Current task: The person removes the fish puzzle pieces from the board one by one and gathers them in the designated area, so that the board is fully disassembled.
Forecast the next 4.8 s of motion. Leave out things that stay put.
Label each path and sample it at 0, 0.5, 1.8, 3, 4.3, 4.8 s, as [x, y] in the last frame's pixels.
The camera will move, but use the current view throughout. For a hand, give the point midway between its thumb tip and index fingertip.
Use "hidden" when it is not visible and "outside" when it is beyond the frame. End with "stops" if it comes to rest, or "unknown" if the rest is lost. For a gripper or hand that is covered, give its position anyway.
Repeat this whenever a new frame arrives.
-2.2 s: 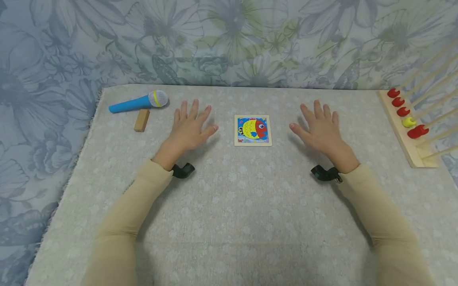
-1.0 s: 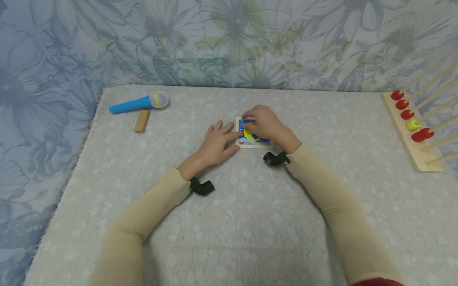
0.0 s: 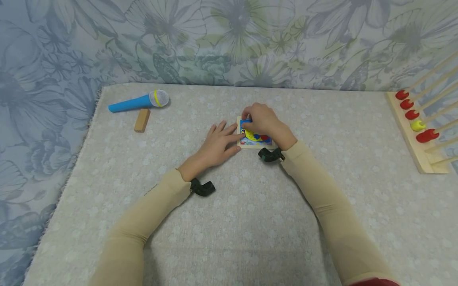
blue corner puzzle piece with pink spot: [245, 123] [245, 121] [295, 124] stops
right hand: [238, 123] [238, 121] [292, 121] [278, 113] [247, 123] [248, 121]

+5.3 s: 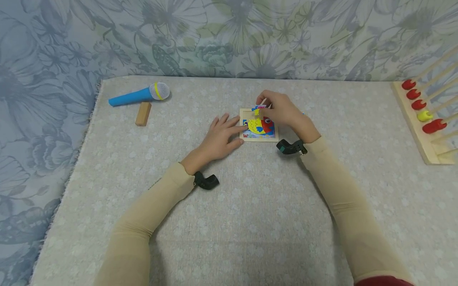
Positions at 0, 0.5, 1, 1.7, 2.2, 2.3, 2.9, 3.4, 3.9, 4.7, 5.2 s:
yellow and pink fin puzzle piece: [258, 110] [306, 110] [313, 114] [310, 115] [309, 116] [309, 116] [311, 116] stops
right hand: [255, 108] [299, 106] [307, 110] [306, 111] [306, 111] [307, 110] [272, 109] [261, 117] [260, 117] [258, 115] [259, 111]

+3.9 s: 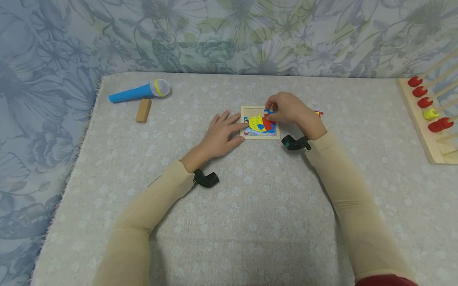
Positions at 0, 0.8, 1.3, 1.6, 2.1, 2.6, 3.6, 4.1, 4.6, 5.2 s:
blue and red corner puzzle piece: [269, 112] [268, 111] [269, 107] [303, 104] [330, 109] [328, 112] stops
right hand: [261, 115] [260, 112] [261, 109] [294, 103] [321, 106] [321, 109] [321, 110] [322, 106] [281, 100] [243, 122]

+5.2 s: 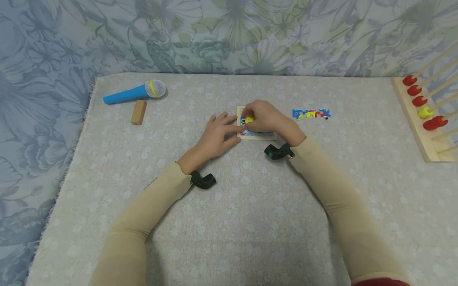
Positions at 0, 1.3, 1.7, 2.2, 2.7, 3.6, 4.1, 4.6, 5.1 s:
fish tail puzzle piece: [246, 122] [257, 114] [254, 116] [255, 117] [294, 117] [298, 125] stops
right hand: [239, 122] [251, 112] [249, 113] [253, 113] [289, 112] [294, 121] stops

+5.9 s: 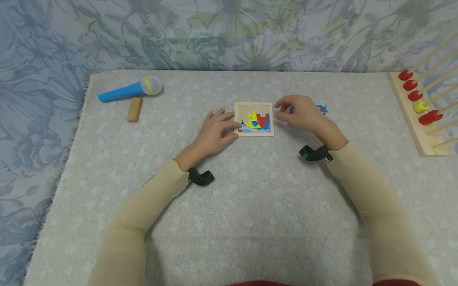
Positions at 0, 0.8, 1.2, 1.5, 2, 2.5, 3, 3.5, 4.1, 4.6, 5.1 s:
yellow fish body puzzle piece: [253, 119] [254, 118] [254, 117] [259, 114] [311, 118] stops
right hand: [271, 113] [247, 117] [247, 117] [254, 111] [304, 113] [305, 116] [306, 116] [308, 116] [297, 109] [254, 118] [255, 119]

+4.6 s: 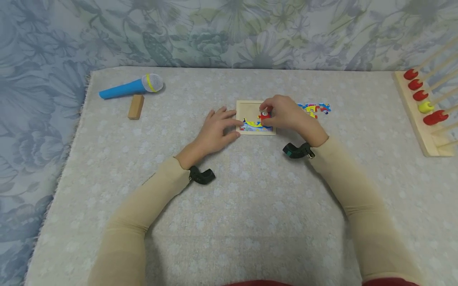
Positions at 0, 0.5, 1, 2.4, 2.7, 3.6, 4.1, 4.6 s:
red fish head puzzle piece: [265, 116] [265, 115] [266, 115] [326, 118] stops
right hand: [256, 117] [257, 118] [256, 118] [323, 115] [322, 115] [325, 115] [301, 108] [238, 122]

